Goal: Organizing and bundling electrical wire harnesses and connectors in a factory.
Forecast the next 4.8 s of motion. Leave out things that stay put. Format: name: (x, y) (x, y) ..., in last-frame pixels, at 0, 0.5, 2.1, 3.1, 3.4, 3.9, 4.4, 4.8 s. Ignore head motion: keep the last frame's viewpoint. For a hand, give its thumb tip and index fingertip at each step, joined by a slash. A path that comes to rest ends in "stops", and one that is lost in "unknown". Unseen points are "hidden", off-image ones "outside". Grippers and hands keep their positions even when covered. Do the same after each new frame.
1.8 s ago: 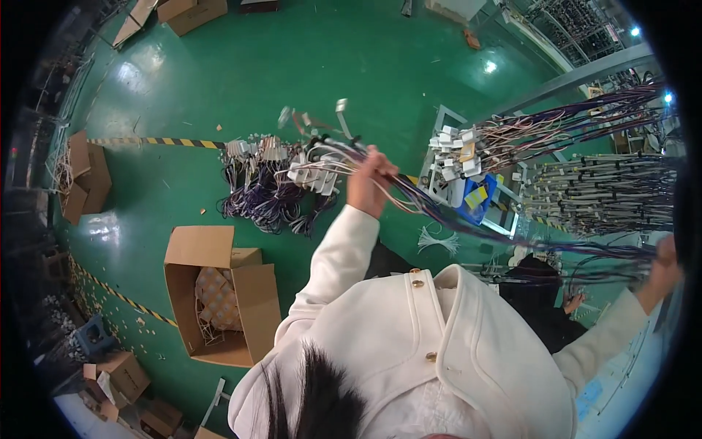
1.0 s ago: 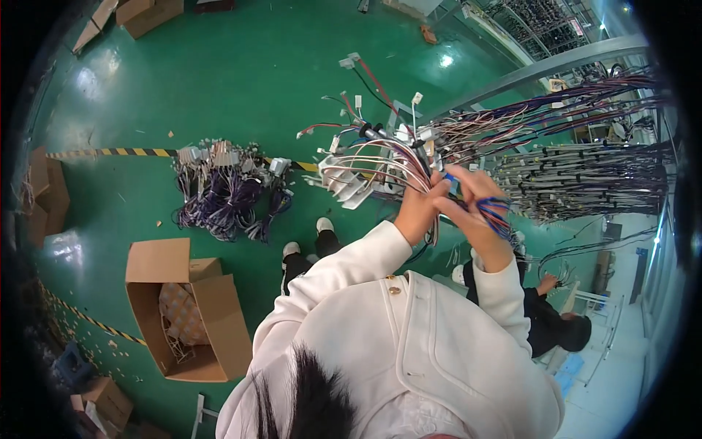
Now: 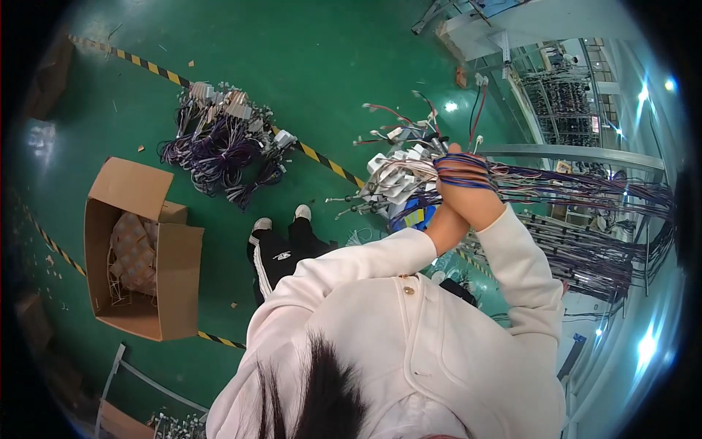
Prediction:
bundle of purple and gray wire harnesses with white connectors: (439, 176) (441, 173) (411, 197) (350, 204) (329, 234) (315, 251) (345, 223) (359, 214)
left hand: (474, 213)/(477, 198) (460, 181)/(461, 171) (396, 149)/(399, 157) (92, 22)/(84, 38) unknown
right hand: (442, 176)/(446, 167) (467, 169)/(464, 162) (441, 219)/(439, 213) (484, 255)/(481, 258) (450, 272)/(448, 272) (428, 251)/(421, 247) (445, 245)/(436, 237) (391, 226)/(379, 219)

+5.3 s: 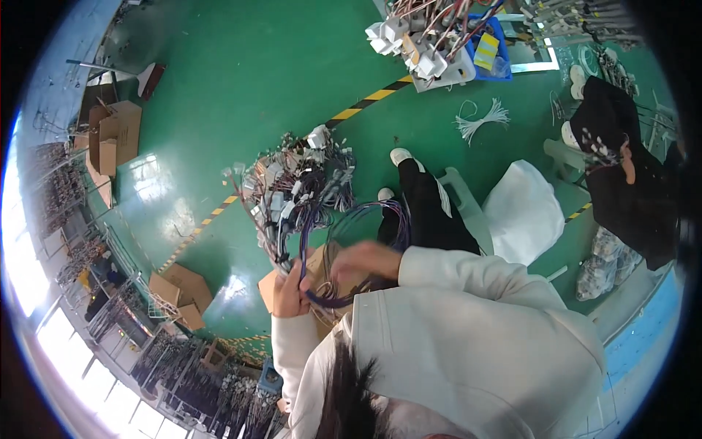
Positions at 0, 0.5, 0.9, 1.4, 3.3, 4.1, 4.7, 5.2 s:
bundle of purple and gray wire harnesses with white connectors: (305, 247) (297, 300) (288, 302) (325, 259) (289, 320) (288, 305) (286, 301) (291, 295)
left hand: (297, 259)/(309, 251) (265, 382)/(274, 370) (273, 385)/(273, 380) (263, 300)/(270, 291) (295, 311)/(287, 279) (310, 293)/(303, 277) (284, 290)/(295, 279) (297, 271)/(312, 274)
right hand: (343, 260)/(336, 263) (347, 159)/(344, 165) (341, 108)/(336, 113) (255, 244)/(266, 232) (215, 301)/(215, 264) (263, 328)/(266, 299) (266, 312)/(279, 291) (238, 301)/(237, 273)

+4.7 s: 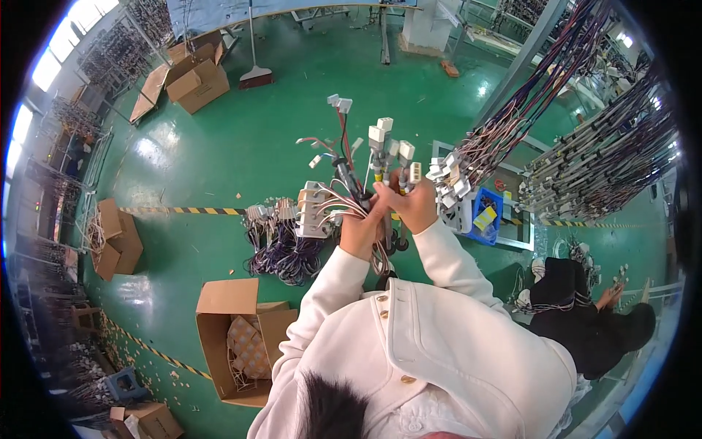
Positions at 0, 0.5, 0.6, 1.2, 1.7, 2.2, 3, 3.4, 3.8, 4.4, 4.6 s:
bundle of purple and gray wire harnesses with white connectors: (376, 203) (383, 201) (383, 201) (371, 198) (360, 187) (354, 195) (356, 202) (363, 201) (371, 197) (376, 193) (359, 198)
left hand: (382, 195)/(386, 199) (390, 195)/(390, 208) (391, 197)/(390, 212) (382, 200)/(385, 197) (346, 177)/(356, 173) (372, 191)/(362, 176) (372, 194)/(372, 195) (389, 196)/(382, 187) (405, 205)/(399, 196) (381, 180)/(389, 186) (368, 180)/(376, 187)
right hand: (377, 189)/(391, 185) (390, 160)/(394, 154) (391, 158)/(394, 153) (359, 186)/(368, 146) (376, 208)/(377, 201) (379, 227)/(387, 216) (375, 235)/(383, 227) (355, 189)/(357, 168) (350, 157)/(357, 149) (397, 211)/(394, 193) (375, 246)/(373, 221)

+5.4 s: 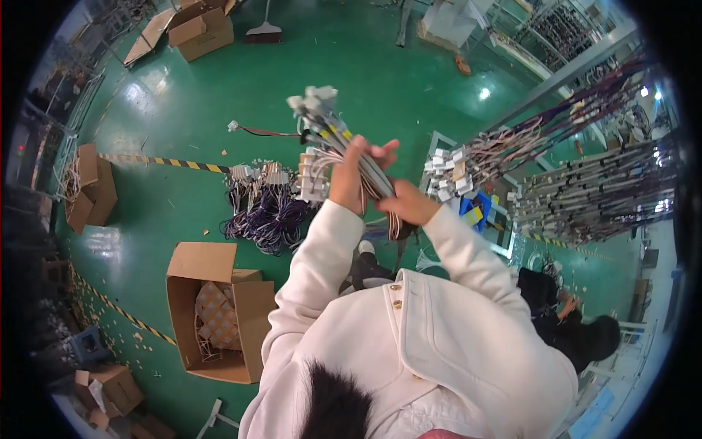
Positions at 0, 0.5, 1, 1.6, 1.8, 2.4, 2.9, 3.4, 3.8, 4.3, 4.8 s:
bundle of purple and gray wire harnesses with white connectors: (367, 170) (369, 147) (396, 150) (413, 173) (418, 178) (400, 109) (415, 123) (402, 118) (362, 118) (319, 104) (398, 146)
left hand: (360, 137)/(373, 148) (355, 90)/(358, 113) (387, 187)/(380, 175) (406, 180)/(410, 162) (398, 172)/(407, 158) (350, 109)/(341, 112) (429, 172)/(415, 163) (422, 139)/(414, 138) (392, 137)/(385, 139) (347, 111)/(343, 113) (396, 133)/(399, 151)
right hand: (377, 207)/(372, 193) (369, 184)/(363, 168) (399, 161)/(393, 156) (420, 190)/(423, 196) (455, 179)/(427, 188) (463, 153)/(455, 157) (479, 77)/(463, 92) (448, 119)/(441, 98) (405, 184)/(403, 166) (432, 205)/(444, 209) (393, 194)/(402, 192)

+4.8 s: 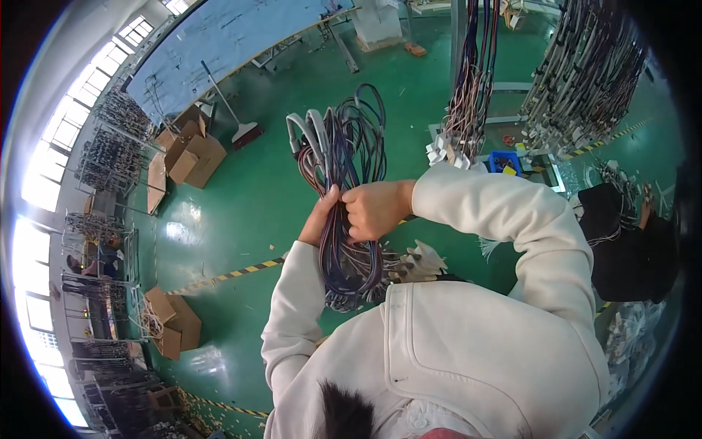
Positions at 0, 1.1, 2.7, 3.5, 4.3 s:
bundle of purple and gray wire harnesses with white connectors: (342, 192) (328, 216) (392, 250) (401, 240) (467, 257)
single white twist tie: hidden hidden hidden (506, 224) (477, 269)
left hand: (334, 184)/(350, 192) (339, 212)/(343, 209) (391, 262)/(394, 255) (406, 242)/(404, 244) (473, 266)/(473, 264)
right hand: (359, 231)/(366, 224) (365, 251)/(354, 250) (491, 245)/(492, 244) (512, 218)/(512, 220) (489, 260)/(487, 262)

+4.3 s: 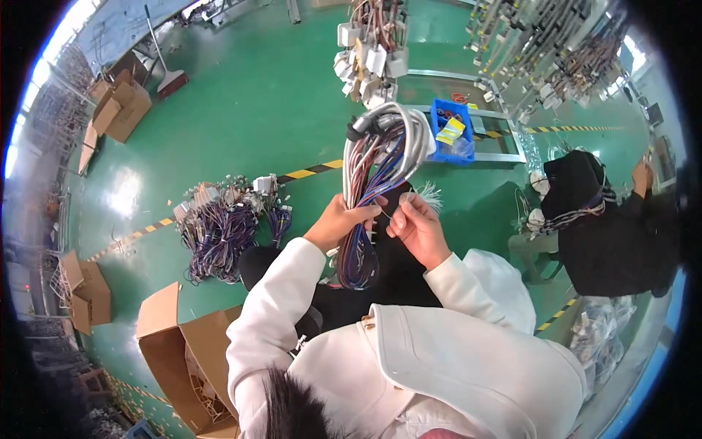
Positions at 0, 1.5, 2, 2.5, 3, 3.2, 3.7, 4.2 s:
bundle of purple and gray wire harnesses with white connectors: (370, 192) (403, 235) (400, 237) (398, 238) (401, 235) stops
single white twist tie: (389, 216) (410, 215) (399, 219) (403, 225) (406, 232) (405, 235) (408, 223) hidden
left hand: (379, 208)/(381, 207) (406, 234)/(409, 211) (395, 221)/(391, 207) (393, 232)/(396, 231) (403, 231)/(406, 229) (400, 236)/(402, 232) stops
right hand: (411, 201)/(408, 205) (416, 210)/(414, 211) (409, 215)/(407, 214) (391, 218)/(396, 216) (407, 243)/(411, 242) (413, 233)/(409, 227) (404, 228)/(399, 215) (406, 231)/(405, 227)

